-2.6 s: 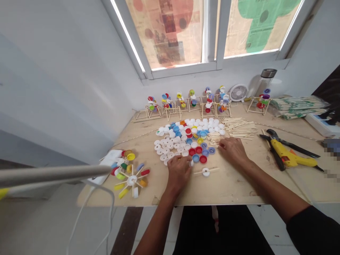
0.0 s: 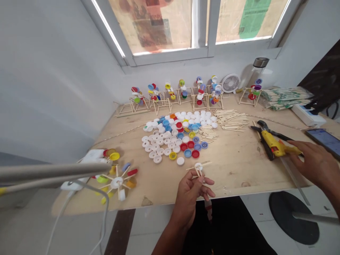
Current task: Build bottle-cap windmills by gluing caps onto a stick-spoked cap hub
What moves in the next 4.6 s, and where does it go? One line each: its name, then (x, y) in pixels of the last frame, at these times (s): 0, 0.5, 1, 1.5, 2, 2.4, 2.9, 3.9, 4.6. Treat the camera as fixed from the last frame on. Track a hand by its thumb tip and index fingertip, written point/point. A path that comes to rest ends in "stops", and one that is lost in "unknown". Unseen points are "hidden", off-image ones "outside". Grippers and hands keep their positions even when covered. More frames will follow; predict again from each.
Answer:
yellow hot glue gun: (277, 146) (276, 144) (257, 160) (226, 184) (225, 184) (225, 184) (224, 185) (250, 172) (263, 156)
short wooden stick: (201, 173) (199, 170) (197, 171) (194, 170) (194, 169) (195, 170) (194, 169) (195, 170) (197, 170)
short wooden stick: (198, 173) (196, 171) stops
left hand: (205, 174)/(203, 177) (202, 174)/(202, 172) (200, 174)/(200, 172) (197, 174)/(197, 170) (197, 174)/(197, 170) (197, 175)/(197, 170) (197, 174)/(196, 170) (197, 173)/(198, 171) (199, 175)/(201, 172)
right hand: (289, 152)/(286, 142) (284, 149)/(277, 141) unknown

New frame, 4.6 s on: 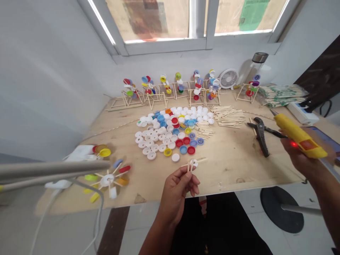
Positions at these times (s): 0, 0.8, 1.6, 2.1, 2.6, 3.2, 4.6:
yellow hot glue gun: (259, 153) (268, 142) stops
short wooden stick: (192, 168) (192, 169) (204, 171) (202, 166) stops
short wooden stick: (189, 169) (188, 170) (197, 180) (189, 172) (191, 168) hidden hidden
left hand: (194, 172)/(196, 169) (193, 173)/(195, 173) (199, 182)/(204, 182) (189, 177)/(192, 173) (190, 175)/(195, 168) stops

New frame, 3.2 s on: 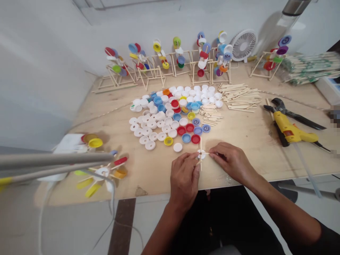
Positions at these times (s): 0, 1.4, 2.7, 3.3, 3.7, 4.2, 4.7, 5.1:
right hand: (211, 154)/(208, 156) (211, 154)/(209, 157) (211, 157)/(210, 160) (211, 157)/(211, 160) (212, 157)/(212, 161) (213, 158)/(212, 161) (213, 158)/(212, 162) (218, 163)/(213, 159)

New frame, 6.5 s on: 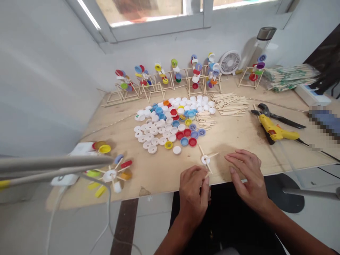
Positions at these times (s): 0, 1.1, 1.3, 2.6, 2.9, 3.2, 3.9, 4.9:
white cap hub with stick spokes: (205, 160) (207, 178) (207, 178) (200, 162) (197, 167) (187, 166) (189, 164) (190, 157)
short wooden stick: (214, 155) (216, 175) (216, 175) (212, 162) (194, 165) (176, 168) (183, 166) (181, 159)
short wooden stick: (207, 176) (194, 164) (193, 169) (183, 162) (190, 162) (189, 162) (182, 170) hidden
left hand: (203, 178)/(208, 172) (193, 168)/(196, 171) (192, 173)/(196, 175) (188, 167)/(190, 160) (195, 168)/(198, 161) (191, 167)/(194, 161) (182, 174)/(185, 169) (186, 165)/(188, 161)
right hand: (233, 169)/(226, 159) (225, 185)/(218, 174) (221, 185)/(213, 178) (206, 161)/(205, 163) (205, 160)/(205, 166) (211, 155)/(210, 159) (205, 176)/(199, 172) (199, 170)/(189, 164)

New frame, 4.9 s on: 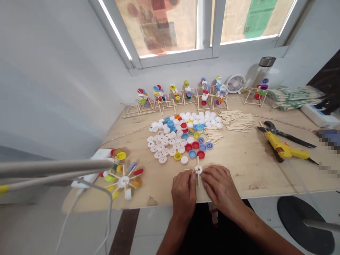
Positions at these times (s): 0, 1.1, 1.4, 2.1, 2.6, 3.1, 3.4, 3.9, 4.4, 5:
yellow hot glue gun: (283, 148) (283, 148) (283, 148) (283, 148) (283, 148) (283, 148) (280, 146) (280, 145) (301, 151) (259, 176)
short wooden stick: hidden (207, 188) (215, 174) (208, 168) (209, 166) (210, 167) (210, 167) (210, 167) (210, 167) (213, 167)
left hand: (194, 176)/(196, 173) (209, 195)/(215, 186) (196, 183)/(196, 172) (194, 174)/(199, 170) (194, 174)/(200, 170) (193, 175)/(198, 170) (193, 174)/(198, 169) (193, 174)/(198, 170) (193, 174)/(198, 170) (210, 169)/(212, 171)
right hand: (207, 183)/(197, 176) (211, 199)/(203, 197) (220, 180)/(218, 182) (216, 166)/(218, 171) (219, 164)/(219, 168) (272, 151)/(269, 145) (295, 153)/(287, 143) (285, 152)/(280, 142) (280, 157)/(278, 153) (247, 177)/(242, 175)

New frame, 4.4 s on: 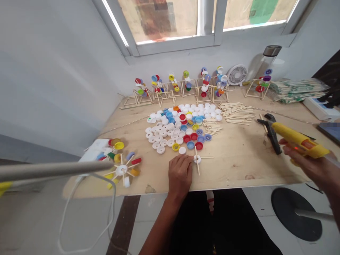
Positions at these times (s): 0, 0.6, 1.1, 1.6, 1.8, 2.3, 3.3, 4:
yellow hot glue gun: (301, 142) (256, 164) (265, 167) (257, 163) (238, 160) (227, 142) (214, 142) (205, 126)
short wooden stick: (207, 158) (211, 158) (208, 159) (205, 159) (205, 160) (206, 148) (201, 162) (196, 144)
left hand: (190, 164)/(195, 160) (207, 159)/(209, 161) (215, 157)/(214, 161) (204, 154)/(206, 149) (198, 158)/(197, 154) (201, 150)/(199, 148) (197, 167)/(201, 166) (194, 148)/(197, 149)
right hand: (279, 149)/(277, 145) (243, 167)/(239, 165) (248, 170)/(242, 169) (238, 164)/(236, 163) (222, 163)/(221, 161) (212, 147)/(213, 148) (205, 148)/(202, 144) (197, 132)/(197, 130)

